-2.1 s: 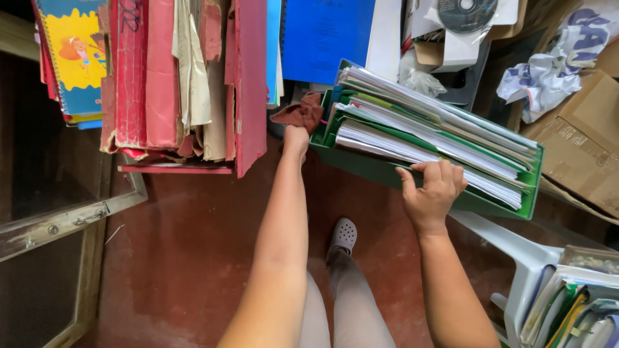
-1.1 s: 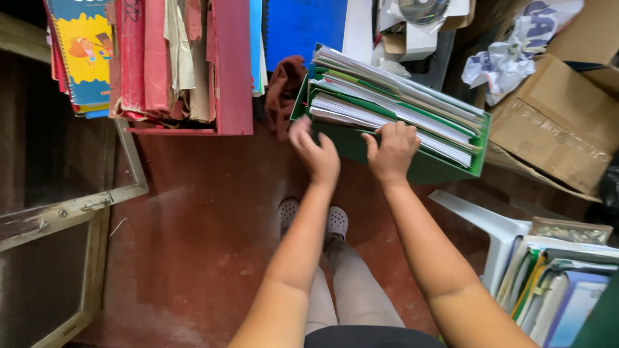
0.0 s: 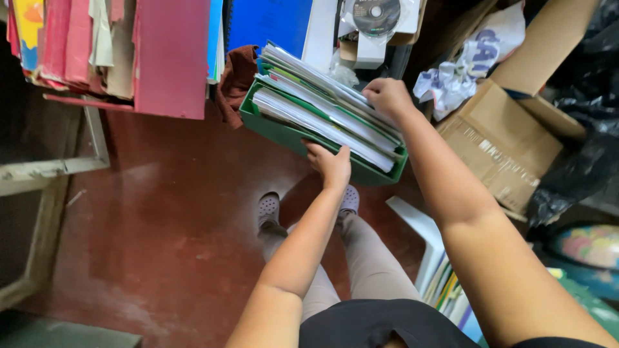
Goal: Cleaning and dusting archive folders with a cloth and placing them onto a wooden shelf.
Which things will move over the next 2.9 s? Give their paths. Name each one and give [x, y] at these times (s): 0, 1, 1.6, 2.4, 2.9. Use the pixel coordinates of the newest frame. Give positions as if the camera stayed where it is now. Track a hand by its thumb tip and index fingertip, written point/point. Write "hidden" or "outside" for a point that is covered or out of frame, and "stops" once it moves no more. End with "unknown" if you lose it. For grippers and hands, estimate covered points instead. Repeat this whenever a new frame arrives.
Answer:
green file box with white papers: [324, 116] [348, 104] [337, 106] [331, 124] [311, 160]
left hand: [348, 151]/[306, 141] [362, 144]/[329, 135] [357, 148]/[325, 139] [354, 161]/[343, 157] [302, 217]/[301, 208]
right hand: [367, 91]/[365, 88] [363, 80]/[367, 77] [359, 80]/[361, 72] [343, 95]/[356, 86] [331, 118]/[345, 116]

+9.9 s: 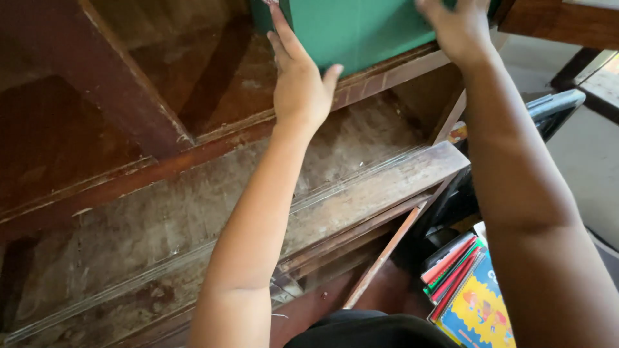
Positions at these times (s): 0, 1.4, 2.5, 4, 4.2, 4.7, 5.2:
green file box with white papers: [363, 29] [401, 58] [362, 149] hidden hidden hidden hidden
left hand: [340, 65]/[273, 13] [377, 83]/[372, 66] [429, 294]/[403, 250] outside outside outside unknown

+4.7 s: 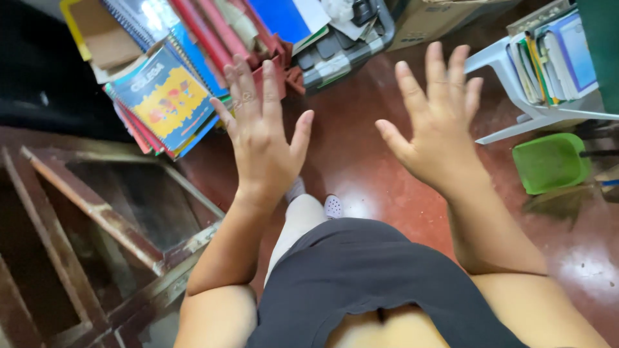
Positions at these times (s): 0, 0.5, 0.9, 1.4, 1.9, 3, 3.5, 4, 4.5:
reddish-brown dusting cloth: [291, 73] [291, 73] [291, 73] [291, 73] [293, 72] [373, 72] [417, 59] [516, 58] [509, 64]
left hand: [310, 110]/[267, 66] outside outside [317, 41]/[288, 28] [309, 59]/[294, 51] outside outside outside outside
right hand: [378, 126]/[397, 64] [420, 14]/outside outside [317, 20]/outside [308, 34]/[282, 15] outside outside outside outside

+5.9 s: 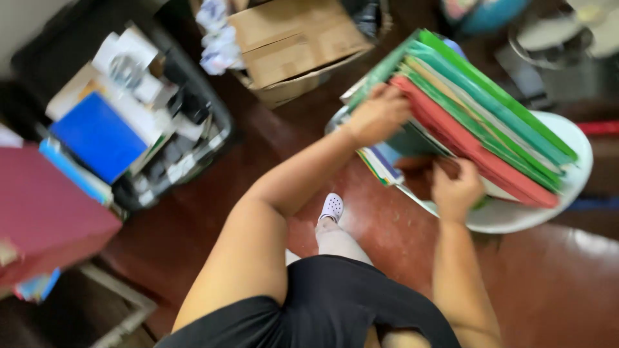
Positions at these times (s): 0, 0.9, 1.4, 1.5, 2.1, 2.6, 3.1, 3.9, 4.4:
reddish-brown dusting cloth: [426, 176] [254, 155] [213, 129] [211, 131] [204, 129] [256, 106] [209, 129] [216, 93] [194, 121]
green file box with red and green folders: [466, 126] [200, 105] [170, 90] [169, 91] [168, 94] [166, 91] [163, 84] [165, 89] [162, 83]
left hand: [404, 131]/[409, 116] [204, 154]/[184, 148] [181, 147]/[165, 144] [181, 147]/[165, 143] [162, 136]/[154, 131] [127, 119]/[138, 115] [130, 103]/[144, 93] [136, 109]/[143, 102] [131, 108]/[142, 97]
right hand: [435, 161]/[451, 159] [255, 138]/[250, 129] [211, 122]/[208, 119] [211, 123]/[209, 119] [209, 131]/[200, 109] [257, 95]/[269, 79] [186, 141]/[171, 140] [219, 71]/[223, 68] [168, 123]/[164, 114]

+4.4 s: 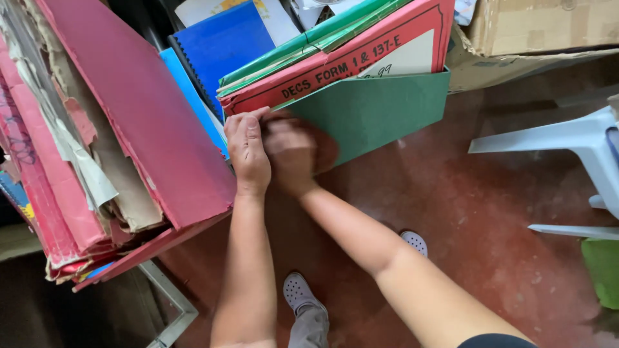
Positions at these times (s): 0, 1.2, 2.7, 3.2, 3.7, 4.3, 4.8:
reddish-brown dusting cloth: [317, 143] [405, 129] [424, 123] [423, 69] [388, 128] [396, 124] [379, 159]
green file box with red and green folders: [339, 82] [328, 104] [323, 117] [326, 131] [330, 154] [332, 165] [301, 134]
left hand: [250, 120]/[265, 106] [267, 138]/[261, 120] [293, 177]/[274, 173] [317, 186]/[293, 190] [354, 187]/[340, 191] [351, 198]/[338, 195] [271, 163]/[268, 145]
right hand: [281, 144]/[277, 132] [419, 106]/[446, 96] [434, 118]/[434, 105] [333, 86]/[329, 80] [330, 113]/[339, 104] [335, 114]/[339, 117] [334, 112]/[348, 113]

